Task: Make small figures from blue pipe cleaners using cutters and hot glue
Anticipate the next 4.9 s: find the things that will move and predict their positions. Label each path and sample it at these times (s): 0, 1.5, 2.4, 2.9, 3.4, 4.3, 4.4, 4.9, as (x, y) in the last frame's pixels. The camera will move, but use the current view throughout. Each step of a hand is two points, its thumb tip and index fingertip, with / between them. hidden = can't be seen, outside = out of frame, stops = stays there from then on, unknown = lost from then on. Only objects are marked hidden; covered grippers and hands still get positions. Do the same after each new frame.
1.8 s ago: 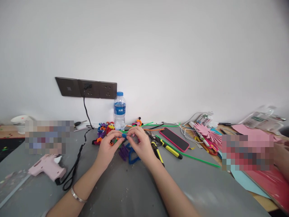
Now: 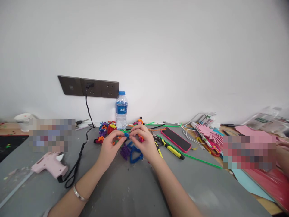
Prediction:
short blue pipe cleaner piece: (127, 135) (130, 133) (129, 133) (135, 129) (145, 123) (127, 135) stops
left hand: (125, 137)/(125, 137) (125, 138)/(126, 134) (126, 137)/(125, 133) (124, 135)/(125, 145) (117, 131)/(120, 137) (123, 135)/(125, 134) (123, 136)/(125, 135) (123, 136)/(125, 137)
right hand: (131, 136)/(130, 138) (135, 133)/(134, 135) (134, 133)/(133, 135) (139, 129)/(138, 132) (147, 123)/(147, 125) (130, 136)/(130, 137) stops

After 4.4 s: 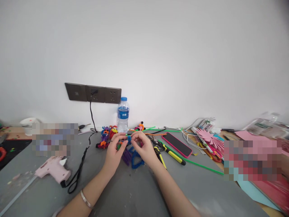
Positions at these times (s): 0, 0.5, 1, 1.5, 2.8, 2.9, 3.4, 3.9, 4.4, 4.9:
short blue pipe cleaner piece: (129, 139) (128, 139) (128, 138) (128, 140) (126, 140) stops
right hand: (132, 141)/(133, 142) (132, 141)/(132, 143) (131, 141)/(131, 143) (133, 139)/(129, 141) (131, 141)/(127, 142) (131, 141)/(127, 142) (131, 141)/(127, 142) (134, 141)/(132, 146) (137, 138)/(136, 143) (139, 137)/(140, 141)

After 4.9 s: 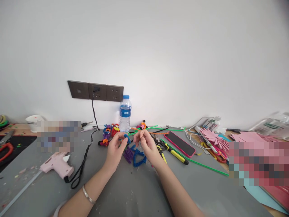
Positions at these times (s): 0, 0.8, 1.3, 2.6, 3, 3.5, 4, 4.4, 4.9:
short blue pipe cleaner piece: (127, 137) (131, 138) (134, 138) (142, 133) (147, 130) (137, 137) (134, 139) stops
left hand: (127, 138)/(127, 137) (129, 139)/(131, 142) (130, 140)/(132, 142) (124, 134)/(127, 139) (122, 134)/(125, 138) (128, 138)/(127, 138) (132, 142)/(131, 139) stops
right hand: (141, 135)/(142, 139) (132, 139)/(132, 139) (132, 139)/(135, 138) (147, 128)/(147, 131) (151, 126)/(151, 130) (140, 131)/(141, 133) (134, 138)/(136, 136) stops

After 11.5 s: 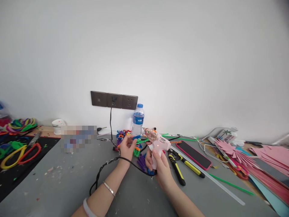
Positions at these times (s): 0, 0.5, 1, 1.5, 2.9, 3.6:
right hand: (153, 148)/(147, 147) (152, 151)/(146, 154) (151, 151)/(145, 153) (151, 150)/(146, 155) (153, 148)/(150, 156) (153, 149)/(150, 157)

